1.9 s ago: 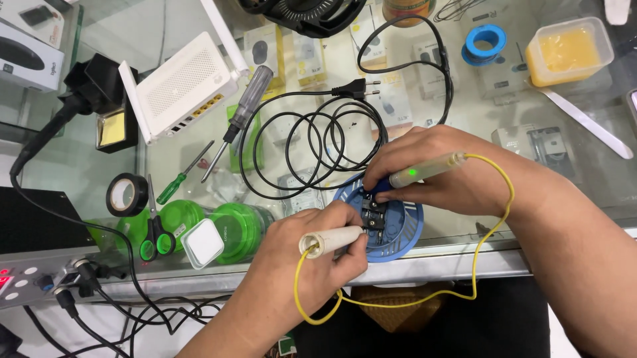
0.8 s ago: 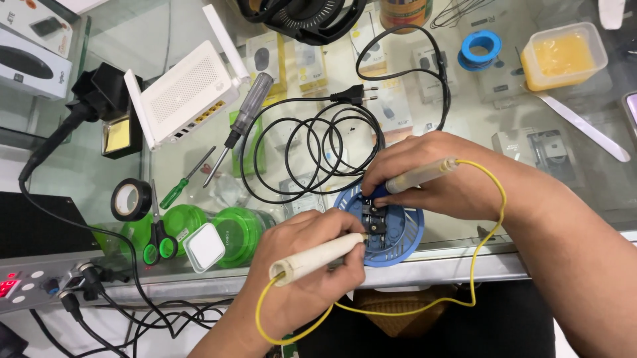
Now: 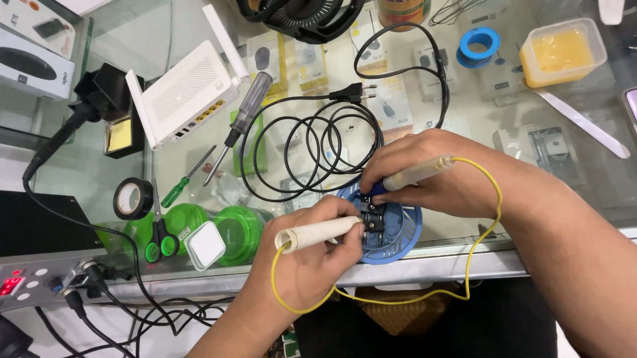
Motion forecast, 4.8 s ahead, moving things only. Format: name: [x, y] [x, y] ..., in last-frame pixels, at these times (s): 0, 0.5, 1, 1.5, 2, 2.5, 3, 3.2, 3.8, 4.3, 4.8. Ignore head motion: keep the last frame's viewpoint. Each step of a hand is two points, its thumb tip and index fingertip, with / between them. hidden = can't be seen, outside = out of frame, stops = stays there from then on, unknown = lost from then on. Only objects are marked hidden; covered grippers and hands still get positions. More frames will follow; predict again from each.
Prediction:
white test probe with yellow wire: [317, 233] [323, 229] [248, 261] [338, 110] outside [189, 102] [247, 128] [262, 129] [270, 136] stops
blue-tipped tester pen with indicator light: [408, 177] [409, 177] [479, 106] [489, 99] [544, 52] [492, 75] [365, 67] [372, 69] [373, 85] [401, 114] [399, 105]
round blue extension socket: [382, 223] [384, 223] [368, 244] stops
black power cord with two-pin plug: [348, 93] [348, 93] [348, 93] [351, 89] outside [234, 44] [297, 71] [308, 71] [323, 80] [328, 81] [328, 77]
left hand: [358, 230]/[352, 222] [359, 228]/[352, 220] [300, 210]/[315, 167] [355, 106]/[356, 75] outside [228, 64]/[219, 21] [283, 85]/[284, 42] [294, 84]/[294, 44] [307, 90]/[310, 52] [309, 92]/[312, 58] [310, 86]/[311, 51]
right hand: [374, 205]/[367, 196] [375, 204]/[368, 197] [393, 126]/[391, 105] [420, 92]/[409, 69] [521, 62]/outside [503, 53]/[486, 9] [374, 56]/[336, 40] [378, 68]/[344, 55] [372, 83]/[350, 71] [369, 82]/[352, 73] [376, 71]/[354, 62]

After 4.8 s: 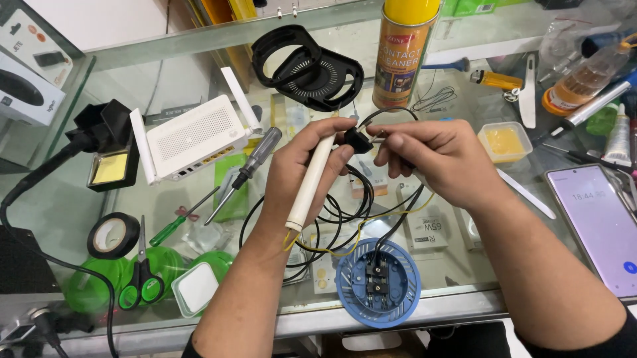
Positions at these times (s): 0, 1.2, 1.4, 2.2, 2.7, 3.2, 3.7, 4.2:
white test probe with yellow wire: [311, 181] [300, 180] [233, 265] [344, 306] [343, 302] [341, 302] [332, 323] [339, 330]
round blue extension socket: [377, 282] [377, 282] [377, 282] [377, 282] [377, 282] [377, 282] [397, 298] [409, 303]
black power cord with two-pin plug: [357, 140] [364, 142] [362, 138] [365, 139] [368, 133] [367, 136] [360, 144] [361, 144]
left hand: [348, 145]/[350, 120] [339, 146]/[334, 113] [266, 210]/[215, 172] [383, 309]/[379, 291] [382, 310]/[379, 295] [381, 308]/[379, 297] [371, 320]/[368, 303] [380, 327]/[378, 305]
right hand: [392, 141]/[375, 132] [388, 134]/[377, 130] [382, 130]/[373, 130] [382, 132]/[376, 134] [388, 125]/[383, 130] [385, 127]/[382, 132] [376, 138]/[372, 140] [377, 137]/[372, 140]

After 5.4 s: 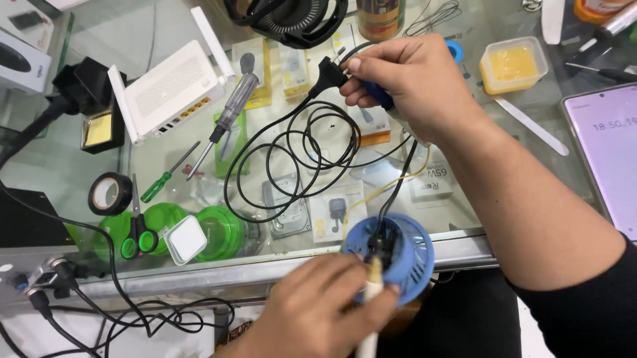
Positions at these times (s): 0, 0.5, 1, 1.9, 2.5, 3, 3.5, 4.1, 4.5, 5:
white test probe with yellow wire: [370, 313] [253, 234] [276, 250] [229, 257] [276, 254] [278, 258] [202, 258] [239, 233] [245, 226] [258, 227]
blue-tipped tester pen with indicator light: [384, 100] [387, 97] [384, 98] [386, 101] [386, 100] [385, 102] [383, 100] [407, 106] [410, 107] [392, 102]
round blue extension socket: [390, 257] [343, 217] [310, 223] [299, 226] [299, 226] [299, 226] [299, 226] [296, 217] [291, 210] [295, 209]
black power cord with two-pin plug: [329, 75] [331, 71] [328, 74] [329, 74] [328, 75] [328, 78] [329, 79] [362, 86] [366, 89] [345, 84]
left hand: [377, 297]/[395, 291] [302, 210]/[303, 208] [275, 229]/[253, 214] [277, 247]/[280, 231] [316, 242]/[291, 231] [321, 248]/[286, 234] [242, 233]/[250, 215] [276, 218]/[276, 210] [275, 206]/[277, 204] [288, 205]/[284, 204]
right hand: [350, 66]/[345, 69] [351, 61]/[346, 67] [348, 63]/[346, 65] [347, 63]/[345, 63] [347, 63]/[345, 65] [347, 66]/[345, 66] [348, 66]/[343, 66] [386, 74]/[375, 76] [391, 77]/[379, 81] [367, 69]/[358, 71]

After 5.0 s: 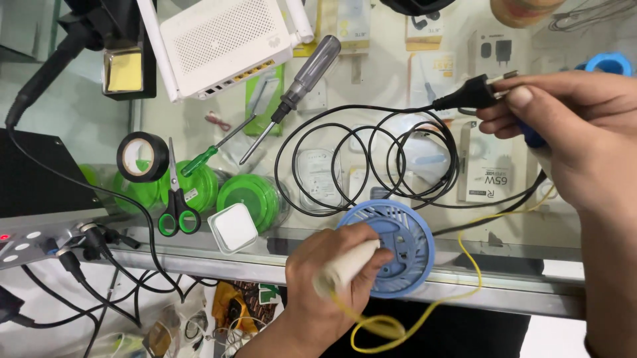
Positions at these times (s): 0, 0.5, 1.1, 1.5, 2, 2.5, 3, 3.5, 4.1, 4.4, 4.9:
white test probe with yellow wire: [346, 266] [335, 284] [344, 268] [349, 277] [344, 273] [340, 272] [341, 268] [334, 238] [328, 251] [330, 257] [336, 283]
blue-tipped tester pen with indicator light: [535, 139] [538, 141] [539, 143] [542, 142] [544, 140] [545, 142] [544, 140] [546, 139] stops
round blue extension socket: [388, 248] [394, 248] [397, 250] [397, 250] [398, 250] [399, 251] [399, 251] [394, 257] stops
left hand: [389, 251]/[377, 241] [378, 270]/[379, 244] [383, 261]/[382, 244] [385, 266]/[384, 244] [385, 264]/[384, 244] [380, 263]/[382, 248] [381, 262]/[380, 246] [375, 253]/[370, 239] [372, 259]/[367, 240] [376, 258]/[371, 241] [380, 272]/[376, 249]
right hand: [516, 87]/[496, 81] [512, 86]/[499, 81] [512, 89]/[498, 85] [512, 89]/[499, 84] [520, 88]/[501, 85] [523, 89]/[504, 87] [521, 88]/[504, 84] [523, 84]/[505, 81] [521, 83]/[505, 82] [521, 84]/[505, 80] [527, 81]/[511, 78]

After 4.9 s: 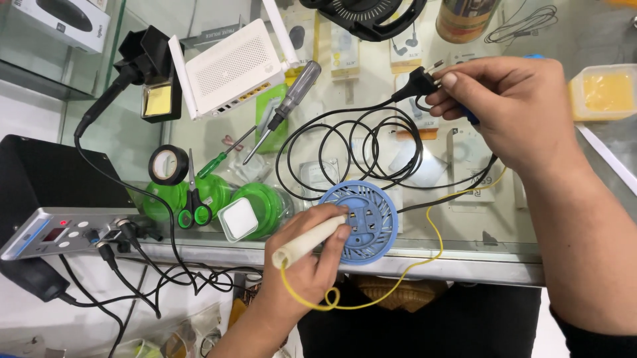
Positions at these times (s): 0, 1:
white test probe with yellow wire: [310, 240] [269, 246]
round blue extension socket: [357, 222] [315, 200]
black power cord with two-pin plug: [417, 85] [381, 138]
left hand: [343, 229]/[343, 214] [294, 214]/[299, 203]
right hand: [446, 77]/[438, 77] [441, 126]/[432, 100]

